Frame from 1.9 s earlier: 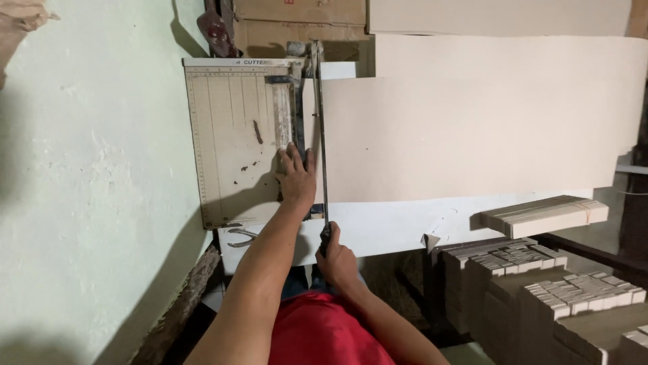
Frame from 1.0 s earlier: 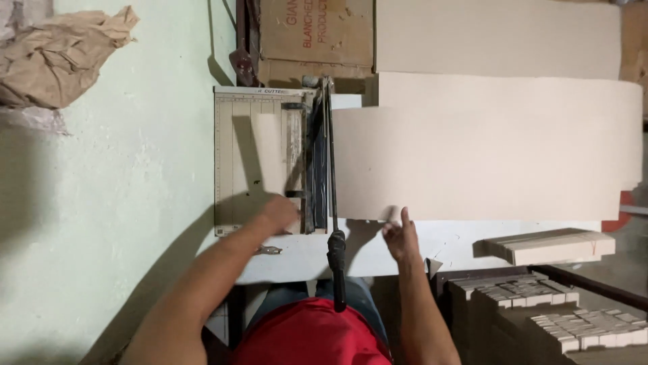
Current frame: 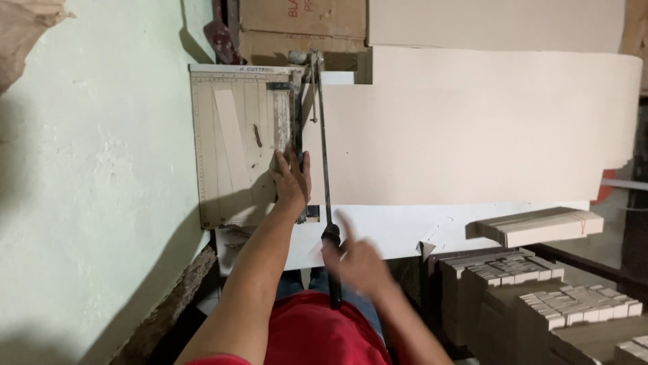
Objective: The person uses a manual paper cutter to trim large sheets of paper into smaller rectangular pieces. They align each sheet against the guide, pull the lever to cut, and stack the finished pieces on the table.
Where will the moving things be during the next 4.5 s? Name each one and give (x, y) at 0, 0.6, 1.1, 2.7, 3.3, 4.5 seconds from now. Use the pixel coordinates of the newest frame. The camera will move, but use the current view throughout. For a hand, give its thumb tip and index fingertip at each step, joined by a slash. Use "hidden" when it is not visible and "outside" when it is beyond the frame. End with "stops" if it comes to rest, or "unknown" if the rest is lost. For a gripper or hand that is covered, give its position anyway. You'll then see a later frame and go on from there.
large beige paper sheet: (456, 145) (461, 141) (472, 147) (457, 146) (466, 146) (451, 146)
beige paper strip: hidden (314, 140) (259, 154) (234, 144) (234, 144) hidden
beige paper strip: hidden hidden hidden (311, 142) (274, 150) (234, 145)
left hand: (303, 196)/(306, 155) (315, 197)/(313, 162) (284, 212)/(280, 214) (301, 196)/(305, 154) (297, 205)/(291, 211) (300, 186)/(305, 143)
right hand: (316, 239)/(334, 212) (315, 257)/(341, 223) (400, 197)/(403, 208) (316, 250)/(328, 222) (402, 194)/(404, 206) (315, 254)/(330, 222)

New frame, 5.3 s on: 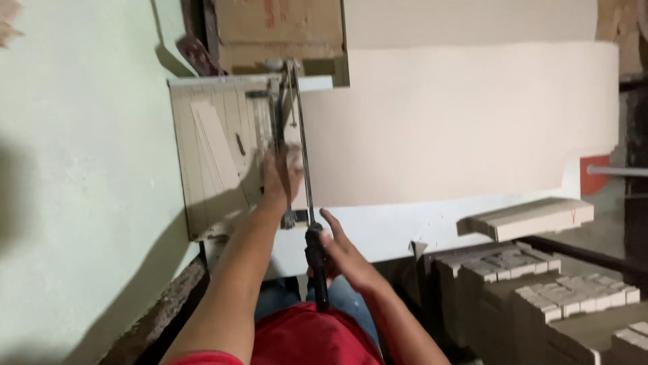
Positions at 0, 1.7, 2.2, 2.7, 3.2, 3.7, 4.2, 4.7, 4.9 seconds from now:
paper cutter lever with black handle: (314, 238) (310, 229) (317, 238) (317, 238) (317, 238) (310, 226) (319, 239) stops
large beige paper sheet: (437, 143) (437, 143) (436, 141) (420, 150) (416, 140) (426, 139) (426, 139) (422, 156) (407, 142)
beige paper strip: (294, 142) (223, 146) (223, 146) (223, 146) hidden hidden hidden hidden hidden
beige paper strip: hidden (296, 144) (295, 151) (234, 139) (234, 138) (234, 138) (234, 138) (235, 136) (227, 141)
beige paper strip: hidden hidden hidden hidden hidden (295, 139) (288, 165) (220, 136) (215, 143)
left hand: (294, 194)/(296, 154) (292, 191)/(291, 147) (295, 168)/(303, 168) (259, 185)/(258, 169) (297, 191)/(290, 145) (293, 191)/(288, 147) (279, 200)/(284, 190) (249, 164)/(216, 133) (232, 155)/(208, 134)
right hand: (326, 227)/(324, 209) (308, 248)/(316, 228) (364, 197)/(363, 202) (366, 203)/(369, 211) (332, 202)/(335, 206) (309, 251)/(316, 222) (367, 201)/(362, 204) (385, 208)/(386, 216) (367, 197)/(368, 205)

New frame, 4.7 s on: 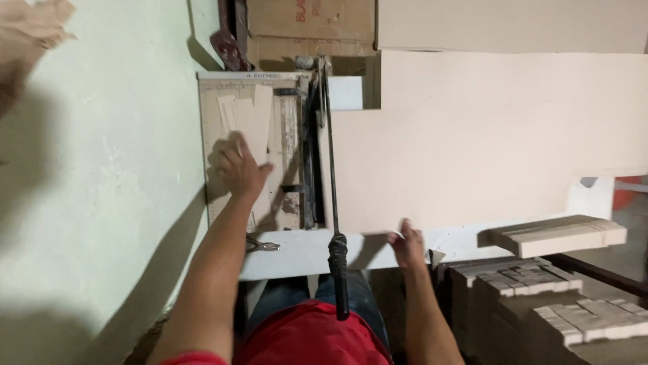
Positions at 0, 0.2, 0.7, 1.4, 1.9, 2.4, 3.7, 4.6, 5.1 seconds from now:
paper cutter lever with black handle: (337, 247) (337, 247) (337, 247) (333, 235) (337, 246) (337, 246) (337, 246) (337, 246) (330, 232)
large beige paper sheet: (448, 168) (434, 153) (435, 150) (449, 160) (448, 162) (435, 159) (446, 155) (432, 150) (440, 152)
beige paper strip: hidden hidden hidden (324, 144) (290, 151) (252, 142) (252, 142) hidden hidden
beige paper strip: hidden hidden hidden hidden hidden hidden (310, 158) (255, 142) (255, 142)
left hand: (272, 167)/(242, 133) (256, 157)/(234, 134) (320, 190)/(315, 146) (317, 192)/(315, 150) (305, 205)/(310, 203) (313, 191)/(313, 152) (325, 203)/(317, 206) (317, 196)/(313, 156) (307, 196)/(315, 154)
right hand: (405, 217)/(405, 226) (388, 206)/(388, 214) (381, 203)/(377, 210) (330, 260)/(341, 227) (405, 209)/(408, 217) (389, 208)/(391, 215) (397, 211)/(397, 215) (365, 218)/(365, 215) (333, 264)/(338, 229)

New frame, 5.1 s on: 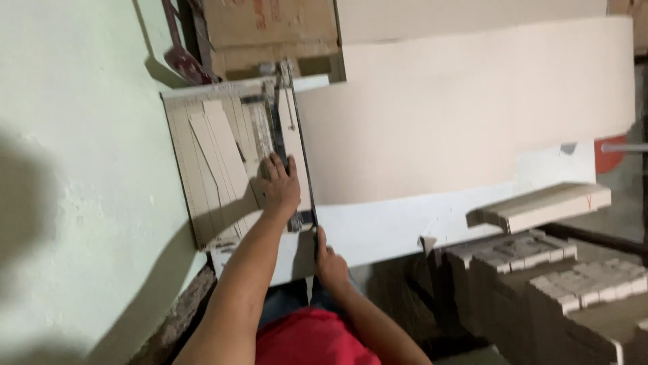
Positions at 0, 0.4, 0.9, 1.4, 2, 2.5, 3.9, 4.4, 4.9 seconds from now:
paper cutter lever with black handle: (316, 234) (319, 245) (319, 245) (319, 245) (318, 239) (322, 247) (318, 246) (322, 234) (321, 249)
large beige paper sheet: (410, 137) (410, 137) (408, 156) (395, 140) (401, 139) (401, 139) (389, 143) (394, 141) (394, 141)
beige paper strip: (296, 147) (296, 150) (226, 159) (228, 153) (228, 153) (228, 153) hidden hidden hidden
left hand: (289, 201)/(290, 159) (302, 187)/(307, 176) (257, 214)/(259, 202) (300, 198)/(287, 159) (289, 198)/(288, 157) (302, 199)/(293, 163) (300, 204)/(292, 158) stops
right hand: (323, 265)/(323, 230) (359, 229)/(339, 221) (392, 206)/(390, 212) (360, 200)/(361, 211) (318, 264)/(325, 230) (309, 267)/(334, 229) (310, 270)/(326, 231) (318, 260)/(325, 229) (314, 275)/(328, 230)

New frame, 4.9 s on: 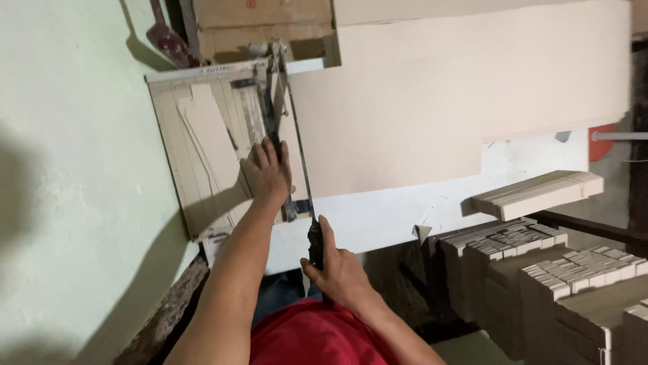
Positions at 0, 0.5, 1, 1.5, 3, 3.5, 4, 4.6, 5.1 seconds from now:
beige paper strip: (294, 139) (294, 139) (299, 148) (295, 142) (249, 176) (253, 164) (258, 162) (239, 163) (228, 147)
left hand: (294, 188)/(283, 138) (296, 185)/(289, 144) (277, 195)/(280, 193) (292, 186)/(304, 167) (248, 181)/(267, 172) (257, 181)/(255, 174) (257, 181)/(254, 169) (229, 190)/(193, 176) (246, 171)/(207, 154)
right hand: (307, 260)/(322, 215) (303, 264)/(331, 215) (378, 200)/(386, 199) (321, 203)/(326, 195) (293, 245)/(295, 246) (322, 241)/(323, 239) (331, 239)/(331, 238) (375, 203)/(379, 201) (405, 175)/(407, 180)

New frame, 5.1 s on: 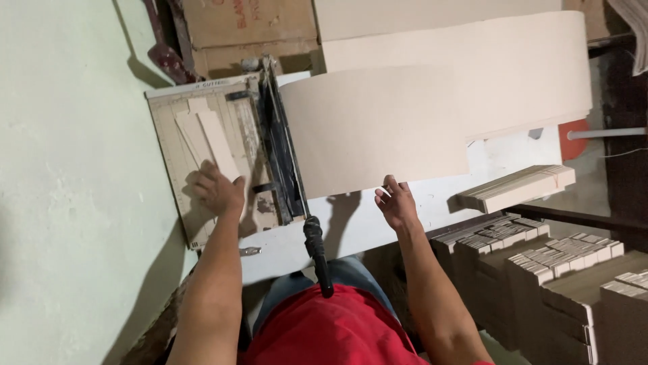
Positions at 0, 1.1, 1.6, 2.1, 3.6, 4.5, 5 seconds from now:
large beige paper sheet: (377, 128) (417, 133) (382, 146) (362, 126) (361, 122) (369, 126) (356, 138)
beige paper strip: (223, 157) (211, 154) (210, 152) (210, 152) (210, 152) hidden hidden
beige paper strip: hidden hidden hidden hidden (279, 145) (204, 154) (207, 154)
left hand: (241, 178)/(204, 164) (237, 196)/(201, 187) (259, 206)/(243, 182) (292, 189)/(278, 150) (287, 173)/(275, 155) (240, 207)/(239, 196) (290, 193)/(277, 155)
right hand: (390, 175)/(393, 180) (426, 158)/(452, 161) (363, 200)/(366, 201) (343, 185)/(344, 186) (318, 222)/(325, 200) (360, 180)/(367, 189) (339, 194)/(338, 198)

